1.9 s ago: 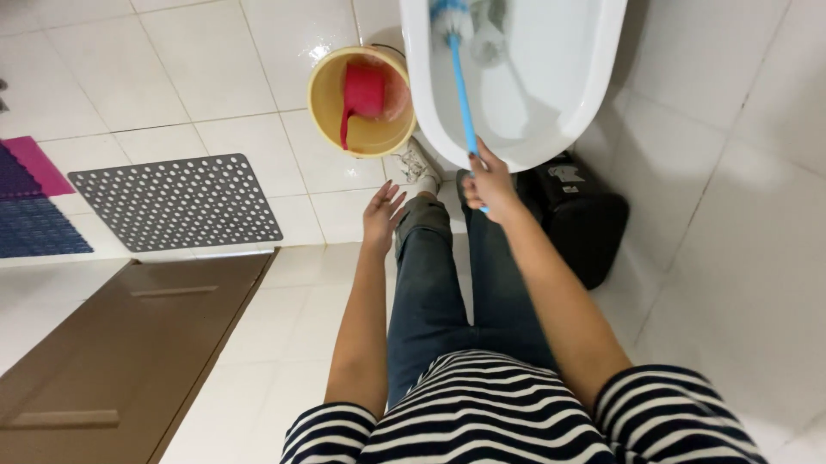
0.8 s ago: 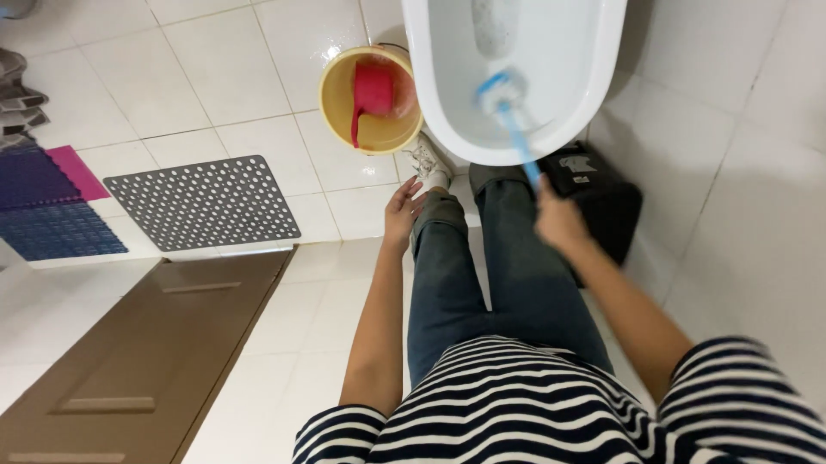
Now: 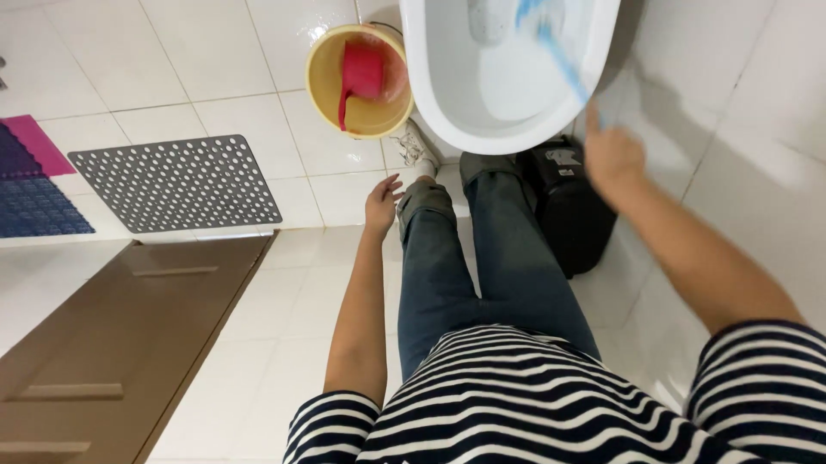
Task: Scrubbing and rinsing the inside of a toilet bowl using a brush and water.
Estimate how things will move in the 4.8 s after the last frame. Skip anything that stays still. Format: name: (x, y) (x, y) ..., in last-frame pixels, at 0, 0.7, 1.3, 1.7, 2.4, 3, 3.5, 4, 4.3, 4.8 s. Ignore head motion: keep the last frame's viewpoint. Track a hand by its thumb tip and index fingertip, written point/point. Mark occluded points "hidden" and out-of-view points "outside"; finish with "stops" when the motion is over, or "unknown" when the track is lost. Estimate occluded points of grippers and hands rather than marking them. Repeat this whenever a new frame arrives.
blue toilet brush with white bristles: (563, 62) (539, 18) (499, 43) (454, 74) (533, 50) (565, 56) (501, 57) (486, 67) (539, 48) (519, 32)
left hand: (389, 194)/(397, 177) (401, 188)/(408, 171) (363, 200)/(371, 184) (365, 195)/(373, 176) (385, 200)/(394, 183) (382, 204)/(390, 189) (396, 208)/(401, 194) stops
right hand: (591, 141)/(589, 103) (584, 84)/(580, 40) (514, 88)/(506, 74) (464, 118)/(469, 92) (538, 88)/(538, 63) (605, 100)/(592, 67) (531, 96)/(524, 73) (498, 105)/(502, 80) (564, 78)/(555, 44) (553, 52)/(551, 43)

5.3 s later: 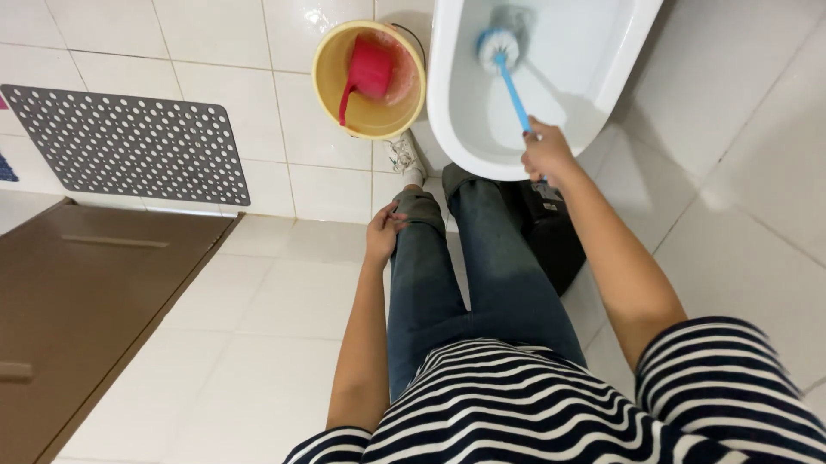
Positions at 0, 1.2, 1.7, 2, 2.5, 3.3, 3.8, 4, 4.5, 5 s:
blue toilet brush with white bristles: (514, 98) (519, 158) (536, 158) (497, 171) (595, 69) (519, 67) (543, 66) (507, 66) (508, 58) (538, 142)
left hand: (391, 219)/(397, 202) (413, 215)/(419, 200) (506, 210)/(507, 205) (506, 194)/(513, 199) (597, 114)/(611, 110) (479, 181)/(487, 165) (437, 191)/(447, 173) (441, 191)/(450, 173) (438, 193)/(447, 176) (447, 200)/(455, 184)
right hand: (530, 137)/(527, 119) (566, 211)/(554, 183) (536, 223)/(547, 185) (497, 218)/(496, 211) (592, 140)/(588, 126) (528, 116)/(524, 109) (535, 130)/(536, 109) (502, 135)/(506, 115) (506, 145)/(518, 105) (575, 181)/(569, 157)

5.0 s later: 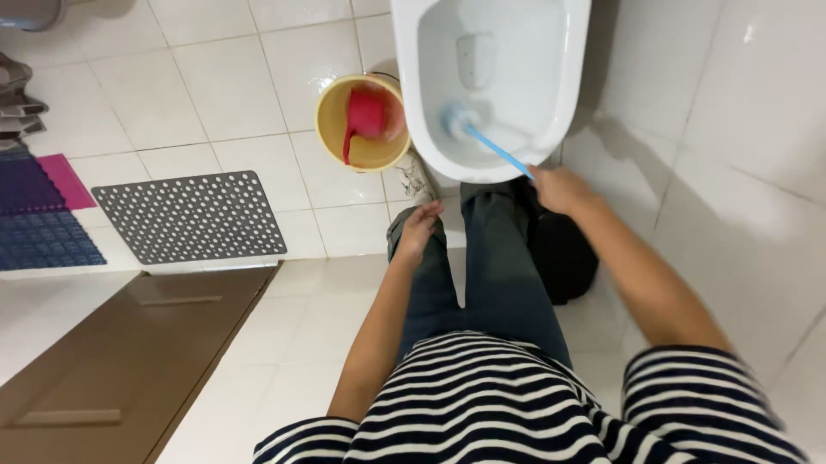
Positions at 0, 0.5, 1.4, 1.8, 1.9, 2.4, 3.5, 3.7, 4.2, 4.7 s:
blue toilet brush with white bristles: (497, 150) (555, 88) (554, 74) (466, 149) (470, 157) (471, 92) (513, 144) (544, 62) (482, 94) (503, 88)
left hand: (431, 215)/(437, 200) (437, 217)/(440, 201) (415, 229)/(417, 214) (424, 230)/(427, 216) (421, 230)/(424, 215) (413, 239)/(414, 225) (416, 252)/(414, 237) (408, 234)/(409, 220) (403, 226)/(411, 213) (407, 226)/(415, 213)
right hand: (537, 176)/(529, 156) (576, 147)/(575, 117) (574, 149)/(567, 102) (493, 188)/(486, 173) (506, 197)/(499, 192) (479, 131)/(475, 131) (552, 174)/(544, 149) (597, 101)/(580, 74) (499, 118)/(493, 110) (536, 112)/(530, 100)

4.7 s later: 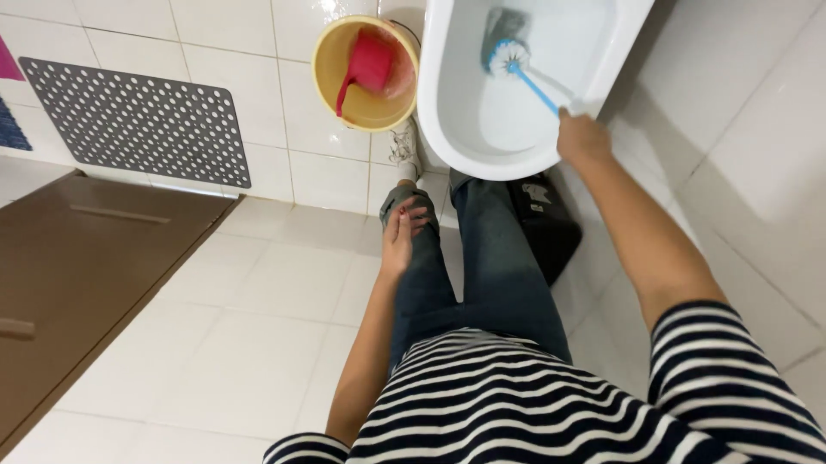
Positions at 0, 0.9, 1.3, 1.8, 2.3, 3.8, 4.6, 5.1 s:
blue toilet brush with white bristles: (536, 89) (521, 77) (519, 82) (528, 92) (522, 73) (503, 156) (489, 83) (570, 72)
left hand: (402, 212)/(412, 199) (406, 211)/(413, 199) (411, 209)/(418, 197) (406, 212)/(411, 199) (405, 213)/(409, 199) (414, 208)/(419, 195) (418, 219)/(424, 208) (410, 220)/(417, 207)
right hand: (563, 126)/(558, 110) (548, 105)/(546, 103) (543, 117)/(541, 105) (551, 126)/(547, 110) (532, 122)/(535, 107) (533, 222)/(535, 187) (498, 170)/(500, 144) (597, 151)/(600, 103)

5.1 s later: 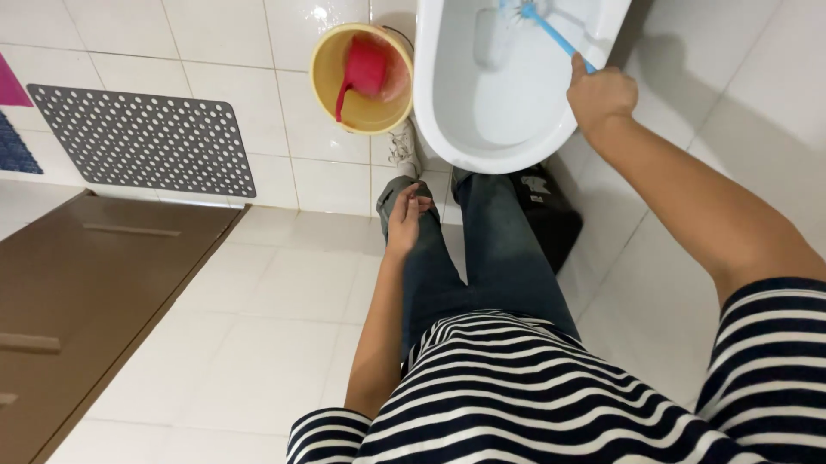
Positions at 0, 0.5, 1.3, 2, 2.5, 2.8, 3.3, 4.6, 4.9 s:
blue toilet brush with white bristles: (554, 35) (480, 130) (532, 151) (559, 71) (497, 114) (577, 62) (478, 144) (514, 54) (487, 112)
left hand: (414, 196)/(419, 184) (412, 199)/(415, 187) (403, 207)/(405, 194) (413, 190)/(417, 177) (392, 206)/(395, 196) (398, 202)/(402, 192) (381, 214)/(384, 202) (377, 211)/(380, 199) (379, 206)/(382, 193)
right hand: (588, 109)/(586, 61) (518, 190)/(510, 158) (565, 205)/(561, 175) (541, 110)/(540, 101) (528, 155)/(525, 138) (601, 103)/(603, 92) (495, 172)/(495, 154) (530, 97)/(529, 87) (477, 151)/(475, 147)

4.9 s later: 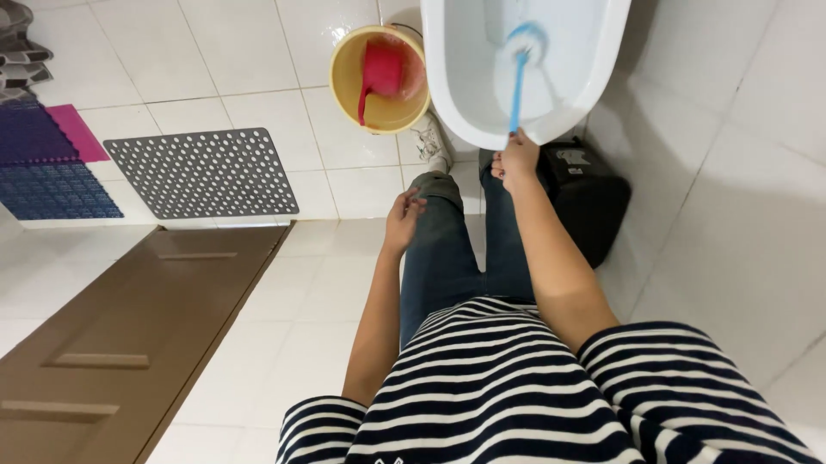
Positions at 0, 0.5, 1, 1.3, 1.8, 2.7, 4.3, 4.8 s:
blue toilet brush with white bristles: (518, 93) (519, 43) (506, 104) (489, 58) (603, 15) (563, 120) (538, 68) (536, 70)
left hand: (416, 205)/(418, 192) (402, 224)/(402, 210) (450, 211)/(445, 191) (445, 210)/(441, 188) (440, 215)/(437, 198) (574, 153)/(574, 168) (538, 102)/(546, 110) (540, 99)/(548, 107)
right hand: (512, 136)/(508, 131) (533, 90)/(531, 83) (543, 141)/(536, 121) (502, 127)/(507, 98) (637, 88)/(633, 42) (572, 171)/(564, 158) unknown

